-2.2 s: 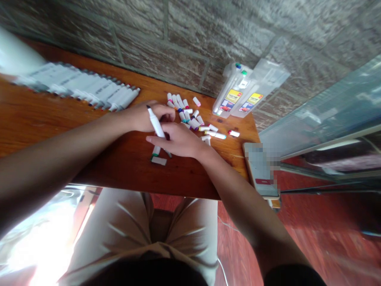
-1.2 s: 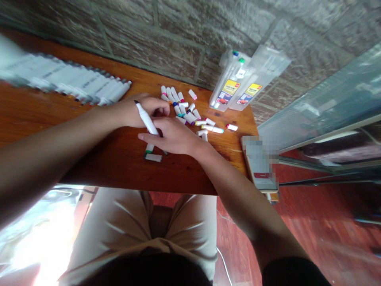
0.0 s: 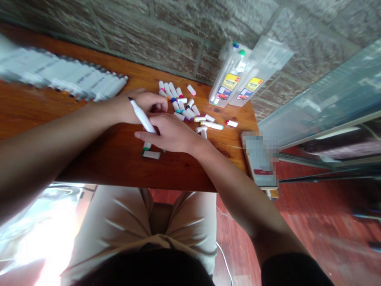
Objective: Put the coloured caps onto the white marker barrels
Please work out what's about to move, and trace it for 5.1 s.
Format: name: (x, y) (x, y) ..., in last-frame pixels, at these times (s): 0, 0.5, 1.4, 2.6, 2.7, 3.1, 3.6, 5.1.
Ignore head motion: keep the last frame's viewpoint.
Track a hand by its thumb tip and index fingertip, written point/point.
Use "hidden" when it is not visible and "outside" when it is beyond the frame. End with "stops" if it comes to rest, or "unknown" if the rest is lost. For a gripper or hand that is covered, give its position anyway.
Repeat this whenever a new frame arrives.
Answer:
white marker barrel: (145, 122) (153, 121) (170, 91) (167, 110) stops
left hand: (157, 119)/(161, 114) (157, 120)/(160, 118) (172, 85)/(187, 98) (176, 91)/(178, 117) (175, 92)/(172, 120) (174, 92)/(164, 121) (174, 96)/(166, 122) (170, 100)/(163, 128)
right hand: (133, 134)/(152, 139) (138, 123)/(148, 132) (156, 63)/(159, 112) (168, 64)/(160, 122) (166, 64)/(159, 121) (165, 68)/(159, 119) (164, 68)/(157, 121) (161, 73)/(157, 120)

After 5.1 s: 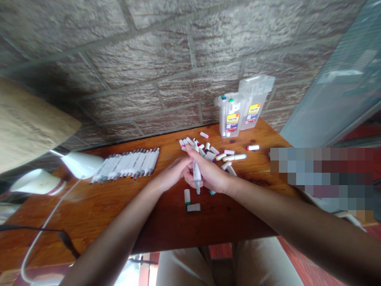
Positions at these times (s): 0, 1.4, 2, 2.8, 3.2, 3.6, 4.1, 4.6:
left hand: (194, 157)/(197, 180) (196, 155)/(204, 170) (196, 155)/(203, 166) (199, 155)/(204, 166) (200, 156)/(203, 170) stops
right hand: (184, 146)/(192, 180) (179, 149)/(191, 181) (176, 152)/(189, 176) (177, 154)/(190, 177) (177, 156)/(191, 176) stops

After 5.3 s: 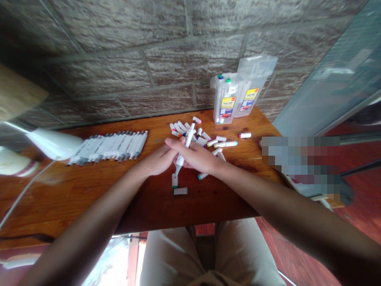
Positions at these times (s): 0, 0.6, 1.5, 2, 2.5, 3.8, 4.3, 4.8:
white marker barrel: (185, 149) (185, 148) (185, 148) (185, 149) hidden (181, 157) (179, 167) (178, 164)
left hand: (187, 138)/(187, 157) (183, 140)/(186, 154) (185, 140)/(183, 157) (183, 140)/(182, 158) (183, 142)/(177, 158) (185, 143)/(180, 158) (184, 145)/(180, 159) (184, 148)/(184, 155)

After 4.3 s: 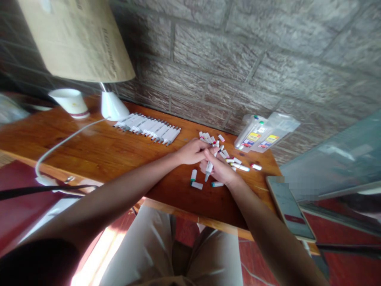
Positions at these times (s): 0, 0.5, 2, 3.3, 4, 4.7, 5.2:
white marker barrel: (211, 162) (211, 160) (217, 156) (214, 157) stops
left hand: (220, 149)/(207, 159) (222, 151)/(214, 157) (222, 148)/(217, 152) (222, 147)/(216, 152) (222, 147)/(217, 154) stops
right hand: (206, 148)/(209, 161) (202, 149)/(209, 157) (206, 147)/(207, 159) (207, 146)/(206, 156) (205, 148)/(205, 160) (203, 153)/(203, 163) (202, 155)/(201, 162)

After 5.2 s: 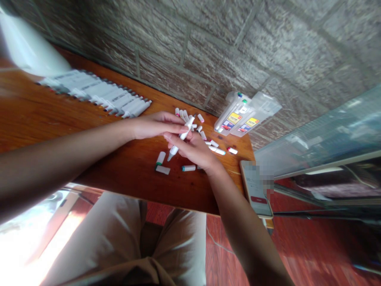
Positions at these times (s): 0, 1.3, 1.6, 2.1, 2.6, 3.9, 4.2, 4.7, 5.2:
white marker barrel: (181, 138) (180, 140) (180, 140) (180, 140) (180, 140) (176, 141) stops
left hand: (191, 133)/(186, 138) (190, 135)/(187, 140) (190, 134)/(186, 140) (190, 134)/(188, 140) (189, 135)/(186, 140) (190, 139)/(178, 141) stops
right hand: (166, 135)/(167, 146) (163, 138)/(167, 150) (162, 138)/(167, 150) (163, 138)/(167, 151) (162, 140)/(165, 150) (160, 141)/(160, 143) stops

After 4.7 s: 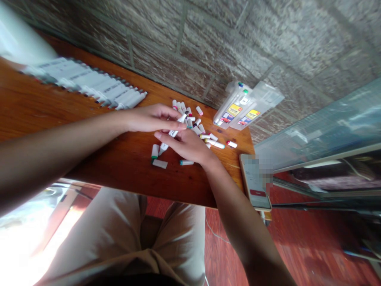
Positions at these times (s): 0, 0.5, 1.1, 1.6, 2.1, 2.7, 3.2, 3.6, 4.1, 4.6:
white marker barrel: (173, 135) (171, 135) (168, 137) (168, 137) (168, 137) (171, 133) (203, 115) (195, 123) (193, 122) (190, 131)
white cap with green end: (155, 152) (153, 152) (134, 145) (91, 120) stops
left hand: (186, 132)/(177, 134) (186, 133)/(175, 135) (186, 137)/(176, 136) (185, 135)/(176, 131) (183, 133)/(176, 130) (188, 130)/(178, 133) (173, 74)/(181, 105) (152, 54)/(168, 93) (173, 75)/(170, 114) (188, 121)/(172, 132)
right hand: (156, 135)/(156, 138) (155, 135)/(159, 143) (152, 142)/(154, 141) (152, 141)/(155, 140) (152, 142)/(154, 140) (155, 139)/(160, 147) (203, 94)/(200, 116) (186, 103)/(190, 122) (182, 107)/(184, 126) (182, 111)/(178, 137)

